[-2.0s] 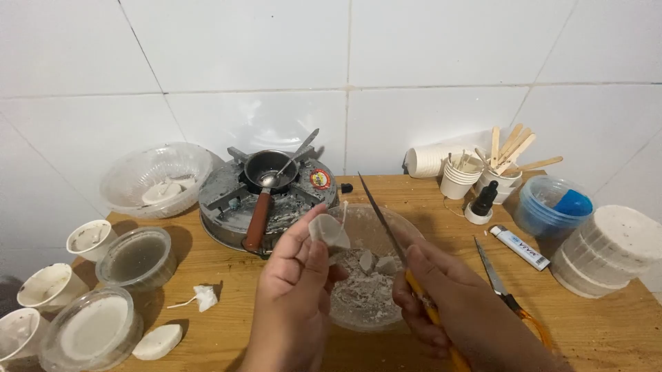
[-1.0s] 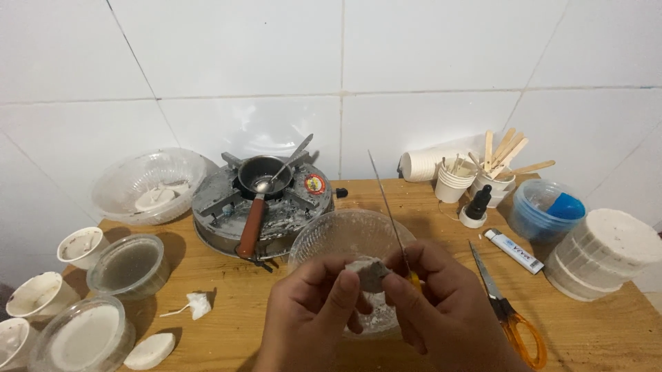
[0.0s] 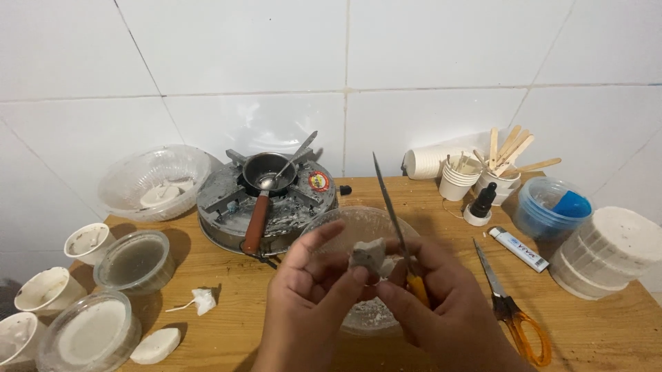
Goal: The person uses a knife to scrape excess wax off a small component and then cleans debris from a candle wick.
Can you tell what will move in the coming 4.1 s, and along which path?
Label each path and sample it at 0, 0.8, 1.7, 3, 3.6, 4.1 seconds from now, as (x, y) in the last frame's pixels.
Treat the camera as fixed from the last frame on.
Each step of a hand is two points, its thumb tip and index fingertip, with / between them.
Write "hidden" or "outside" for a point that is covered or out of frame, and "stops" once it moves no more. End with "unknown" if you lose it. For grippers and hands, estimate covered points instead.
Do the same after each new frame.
knife with yellow handle: (405, 255) (418, 253) (424, 252) (431, 243) (411, 268) (414, 259)
small wax piece with wick: (370, 257) (382, 265) (385, 267) (379, 263) (348, 253) (372, 276)
left hand: (363, 269)/(344, 227) (368, 282)/(372, 248) (376, 284)/(381, 255) (359, 275)/(368, 253) (342, 258)/(331, 227) (372, 281)/(356, 253)
right hand: (382, 286)/(377, 249) (389, 276)/(387, 257) (399, 278)/(390, 245) (398, 267)/(397, 236) (423, 267)/(374, 228) (382, 282)/(379, 260)

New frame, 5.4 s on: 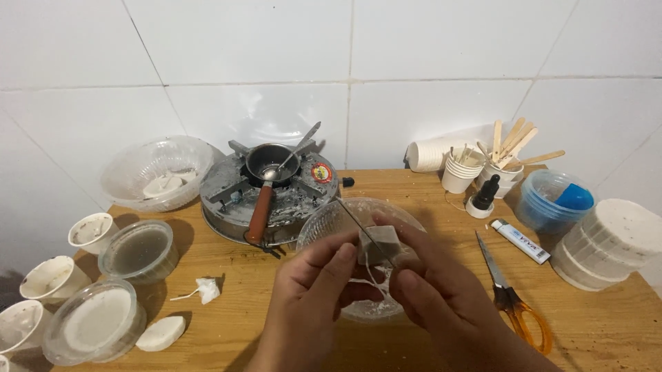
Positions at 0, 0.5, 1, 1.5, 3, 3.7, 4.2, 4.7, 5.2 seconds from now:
small wax piece with wick: (378, 245) (378, 247) (375, 239) (376, 234) (373, 236) (385, 241) (371, 230) (374, 232) (379, 235)
left hand: (349, 250)/(372, 232) (360, 253)/(375, 240) (356, 253)/(355, 228) (360, 247)/(359, 223) (362, 242)/(365, 221) (374, 251)/(374, 235) (358, 242)/(355, 213) (362, 244)/(361, 218) (366, 250)/(363, 225)
right hand: (402, 271)/(377, 216) (399, 274)/(365, 230) (390, 270)/(361, 226) (395, 270)/(372, 210) (392, 268)/(377, 205) (393, 267)/(378, 220) (390, 268)/(380, 198) (389, 263)/(377, 203) (390, 262)/(374, 204)

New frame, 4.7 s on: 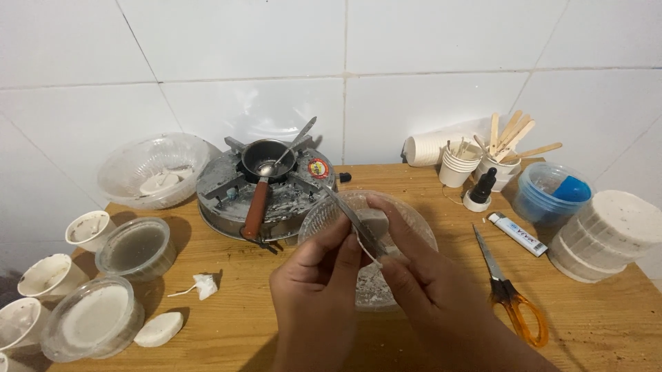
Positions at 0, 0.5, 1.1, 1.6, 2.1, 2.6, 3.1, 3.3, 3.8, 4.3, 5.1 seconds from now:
knife with yellow handle: (379, 251) (380, 249) (374, 240) (383, 251) (383, 248) (382, 244) (379, 231) (382, 231) (387, 255) (353, 339) (372, 313)
small wax piece with wick: (369, 227) (374, 230) (376, 227) (364, 225) (371, 227) (377, 227) (376, 220) (375, 217) (361, 236) (326, 312) (345, 288)
left hand: (358, 239)/(357, 213) (361, 245)/(359, 220) (364, 241)/(364, 217) (353, 231)/(355, 204) (360, 238)/(358, 216) (365, 241)/(359, 217) (366, 235)/(361, 210) (365, 232)/(356, 210) (360, 247)/(351, 225) (324, 339)/(321, 331) (331, 297)/(337, 302)
right hand: (384, 258)/(373, 198) (385, 257)/(370, 199) (386, 256)/(374, 202) (384, 263)/(381, 189) (388, 258)/(377, 197) (385, 252)/(374, 202) (387, 248)/(373, 198) (387, 254)/(382, 219) (387, 281)/(388, 267) outside/(355, 341) (386, 336)/(371, 307)

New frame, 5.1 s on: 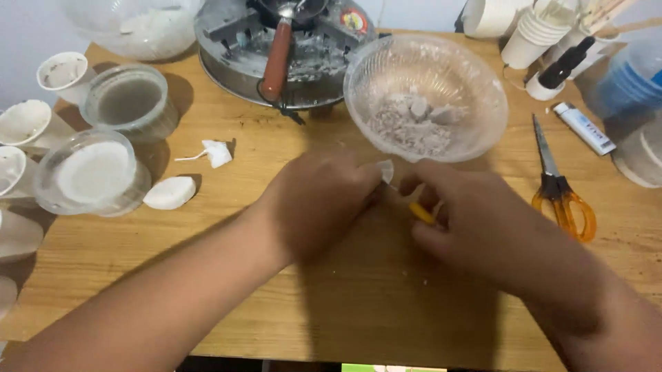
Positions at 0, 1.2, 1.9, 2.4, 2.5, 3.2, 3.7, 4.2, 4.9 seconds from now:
knife with yellow handle: (408, 203) (398, 206) (405, 199) (418, 193) (418, 193) (421, 204) (402, 232) stops
small wax piece with wick: (381, 174) (377, 181) (359, 196) (369, 197) (371, 198) (357, 212) (364, 195) stops
left hand: (363, 184)/(370, 188) (345, 199)/(357, 209) (356, 208)/(346, 199) (356, 219)/(341, 200) (360, 219)/(338, 200) (335, 221)/(354, 223) (349, 213)/(342, 217) (342, 212)/(331, 222) (353, 213)/(346, 219)
right hand: (424, 226)/(406, 197) (424, 239)/(433, 245) (410, 217)/(429, 225) (426, 213)/(448, 214) (424, 212)/(448, 217) (436, 224)/(450, 238) (419, 261)/(433, 259) stops

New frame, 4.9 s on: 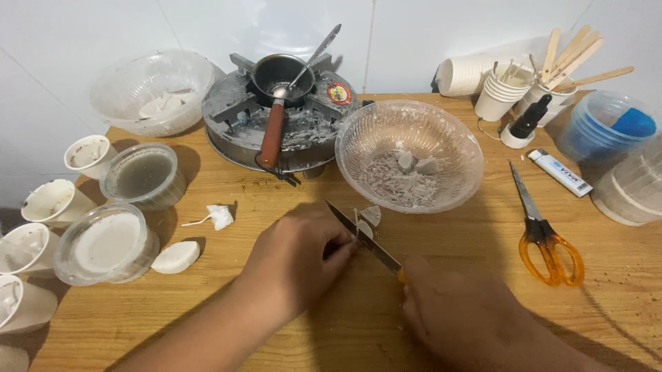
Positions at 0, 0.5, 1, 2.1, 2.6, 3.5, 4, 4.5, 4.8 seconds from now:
knife with yellow handle: (393, 266) (389, 267) (395, 263) (394, 262) (391, 265) (390, 262) (393, 261) (396, 253) (396, 251)
left hand: (346, 249)/(339, 255) (353, 246)/(338, 256) (348, 242)/(347, 238) (348, 243)/(343, 245) (345, 242)/(351, 245) (346, 240)/(342, 249) (349, 240)/(346, 249) (350, 221)/(360, 225) (352, 224)/(362, 231)
right hand: (409, 291)/(424, 290) (408, 302)/(419, 293) (406, 289)/(423, 287) (405, 289)/(421, 286) (402, 291)/(420, 289) (413, 301)/(424, 297) (405, 290)/(421, 288) (404, 277)/(422, 294) (406, 273)/(423, 294)

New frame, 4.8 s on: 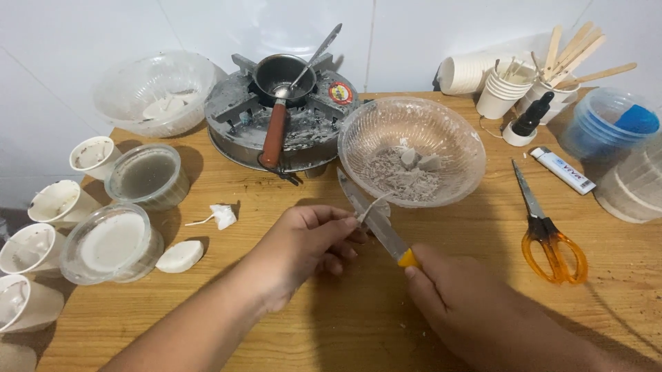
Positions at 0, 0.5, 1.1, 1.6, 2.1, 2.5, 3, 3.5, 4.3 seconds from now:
small wax piece with wick: (360, 219) (365, 233) (392, 260) (394, 261) (388, 251) (388, 249) (388, 252) (391, 249) (398, 265)
left hand: (354, 223)/(364, 230) (363, 240)/(363, 234) (387, 267)/(392, 264) (393, 270)/(393, 263) (385, 259)/(385, 252) (385, 257)/(387, 254) (393, 261)/(388, 251) (387, 262)/(387, 215) (388, 273)/(381, 261)
right hand: (408, 271)/(425, 292) (409, 267)/(427, 258) (400, 253)/(401, 256) (398, 248)/(397, 254) (394, 266)/(393, 251) (390, 265)/(394, 250) (398, 256)/(399, 248) (400, 257)/(394, 236) (404, 264)/(404, 258)

